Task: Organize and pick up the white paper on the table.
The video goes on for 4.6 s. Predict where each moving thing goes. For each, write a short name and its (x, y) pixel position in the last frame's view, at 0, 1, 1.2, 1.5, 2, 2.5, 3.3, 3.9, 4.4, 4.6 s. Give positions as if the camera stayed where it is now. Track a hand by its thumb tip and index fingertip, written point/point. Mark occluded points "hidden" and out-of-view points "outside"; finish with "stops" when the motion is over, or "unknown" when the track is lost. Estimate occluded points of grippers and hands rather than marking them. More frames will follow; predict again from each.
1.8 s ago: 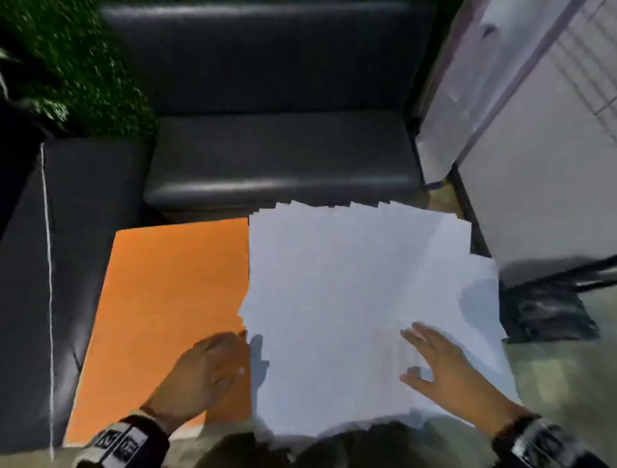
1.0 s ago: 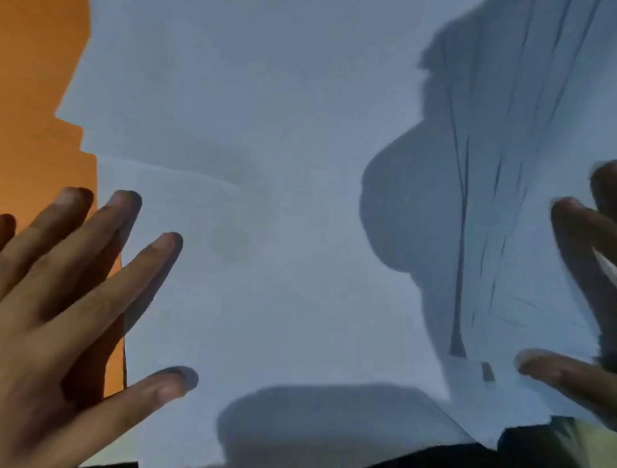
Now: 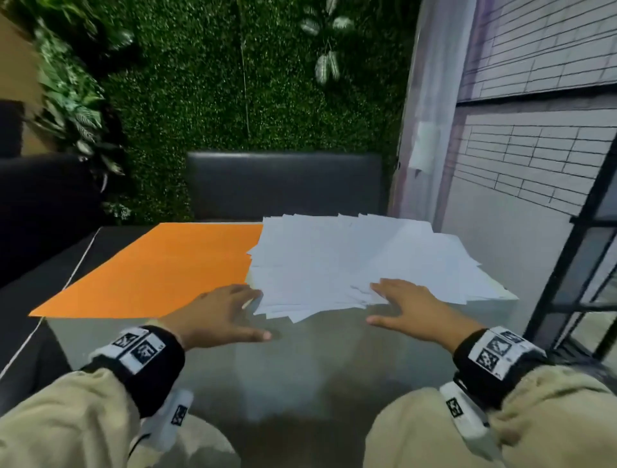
stack of white paper sheets: (313, 267) (313, 267) (324, 267) (319, 270) (325, 271) (329, 267) (335, 270) (333, 268) (332, 298) (342, 298)
left hand: (269, 333)/(263, 288) (289, 306)/(296, 301) (286, 300)/(296, 300) (295, 299)/(297, 302) (303, 302)/(302, 308) (326, 316)/(319, 335) (325, 292)/(334, 308) (321, 284)/(328, 297) (315, 297)/(315, 290) (309, 298)/(307, 291)
right hand: (367, 318)/(372, 281) (373, 301)/(361, 291) (377, 300)/(364, 295) (359, 308)/(355, 277) (383, 304)/(366, 293) (375, 289)/(366, 291) (356, 303)/(350, 297) (369, 276)/(374, 291) (346, 350)/(334, 325) (382, 296)/(385, 275)

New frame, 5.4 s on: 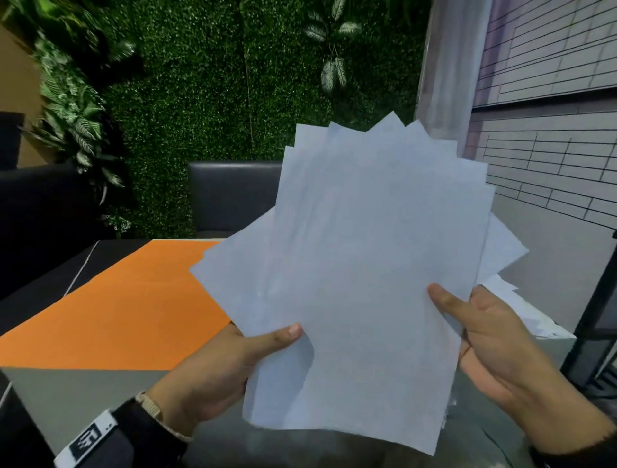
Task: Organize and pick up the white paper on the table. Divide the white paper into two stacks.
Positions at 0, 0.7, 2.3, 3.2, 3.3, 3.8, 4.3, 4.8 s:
stack of white paper sheets: (366, 285) (333, 216) (322, 189) (313, 219) (310, 213) (278, 216) (166, 218) (176, 225)
left hand: (293, 329)/(307, 309) (253, 232)/(263, 214) (284, 202)/(276, 187) (286, 248)/(282, 233) (290, 247)/(287, 235) (247, 242)/(253, 241) (147, 252)/(150, 246) (152, 256)/(155, 256)
right hand: (436, 288)/(426, 272) (395, 215)/(391, 201) (336, 208)/(337, 209) (350, 238)/(347, 229) (345, 243)/(344, 234) (346, 287)/(347, 271) (352, 357)/(342, 318) (369, 324)/(353, 311)

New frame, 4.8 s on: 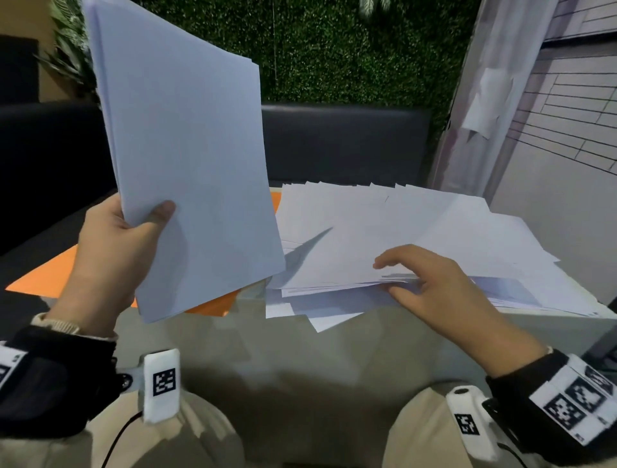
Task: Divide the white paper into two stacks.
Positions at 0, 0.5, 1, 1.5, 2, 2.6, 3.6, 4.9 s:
stack of white paper sheets: (193, 169) (199, 169) (200, 169) (197, 171) (169, 155) (180, 172) (187, 203) hidden
left hand: (169, 201)/(171, 202) (174, 204)/(178, 208) (173, 204)/(177, 203) (173, 204)/(176, 199) (146, 192)/(146, 190) (153, 205)/(156, 204) (164, 221)/(173, 215) unknown
right hand: (392, 286)/(376, 272) (354, 306)/(347, 300) (341, 316)/(344, 295) (359, 295)/(340, 279) (359, 278)/(354, 289) (371, 263)/(364, 264) (344, 290)/(351, 257) unknown

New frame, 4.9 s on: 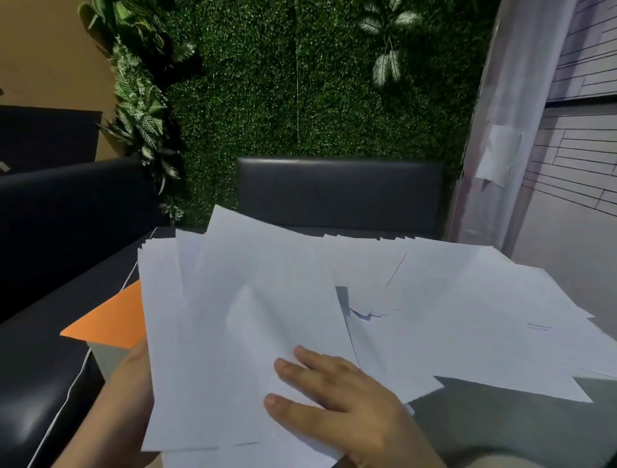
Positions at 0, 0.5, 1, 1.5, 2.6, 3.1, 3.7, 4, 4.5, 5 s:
stack of white paper sheets: hidden hidden hidden (273, 329) (351, 223) (355, 226) (352, 220) (318, 241) (260, 274) (263, 295)

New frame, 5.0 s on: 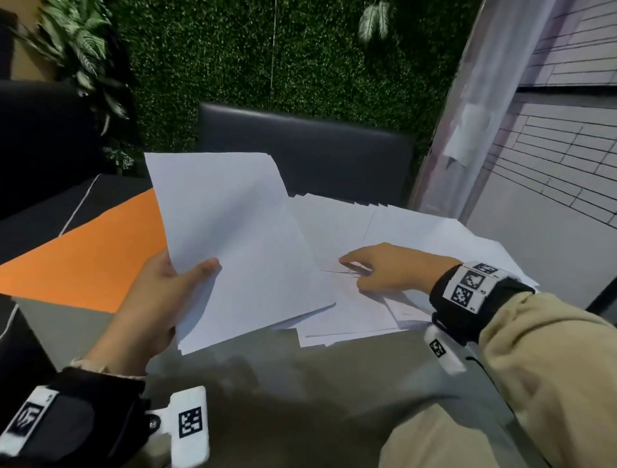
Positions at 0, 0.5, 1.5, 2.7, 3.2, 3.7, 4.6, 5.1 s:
stack of white paper sheets: (236, 249) (243, 246) (237, 224) (213, 206) (230, 237) (203, 261) (308, 227) (315, 258)
left hand: (213, 259)/(217, 245) (223, 257)/(226, 244) (216, 240)/(214, 229) (196, 220)/(191, 211) (202, 245)/(202, 232) (174, 256)/(172, 243) (263, 251)/(275, 238) (276, 268)/(286, 238)
right hand: (361, 283)/(342, 261) (369, 282)/(362, 276) (339, 273)/(348, 260) (373, 250)/(376, 248) (375, 270)/(368, 266) (442, 287)/(439, 272) (372, 251)/(366, 259) (368, 254)/(349, 246)

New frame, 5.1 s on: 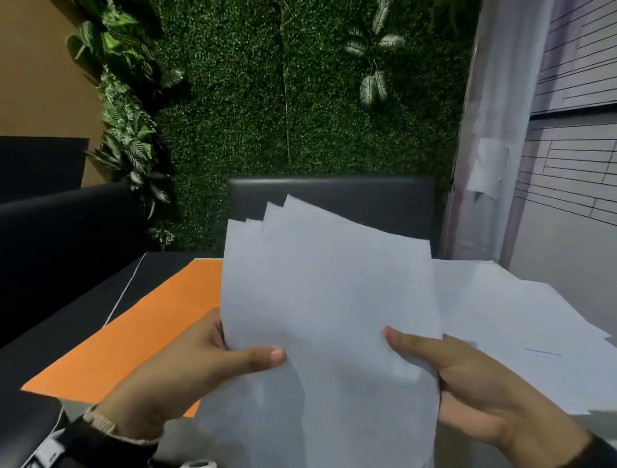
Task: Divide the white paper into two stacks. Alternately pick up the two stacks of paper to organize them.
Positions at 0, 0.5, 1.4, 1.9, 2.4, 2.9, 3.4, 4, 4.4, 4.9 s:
stack of white paper sheets: (328, 343) (340, 267) (343, 256) (345, 255) (348, 238) (536, 210) (516, 225) (477, 242) (469, 240) (483, 232)
left hand: (287, 359)/(296, 325) (286, 270)/(295, 247) (323, 283)/(324, 268) (308, 283)/(312, 271) (325, 306)/(324, 289) (410, 375)/(387, 320) (456, 404)/(438, 365) (411, 380)/(428, 372) (422, 384)/(416, 364) (392, 340)/(388, 342)
right hand: (383, 334)/(364, 323) (394, 267)/(381, 250) (376, 289)/(379, 287) (379, 298)/(380, 291) (383, 311)/(395, 318) (506, 275)/(508, 273) (498, 288)/(499, 286) (473, 296)/(471, 290) (468, 298)/(467, 291) (479, 294)/(478, 287)

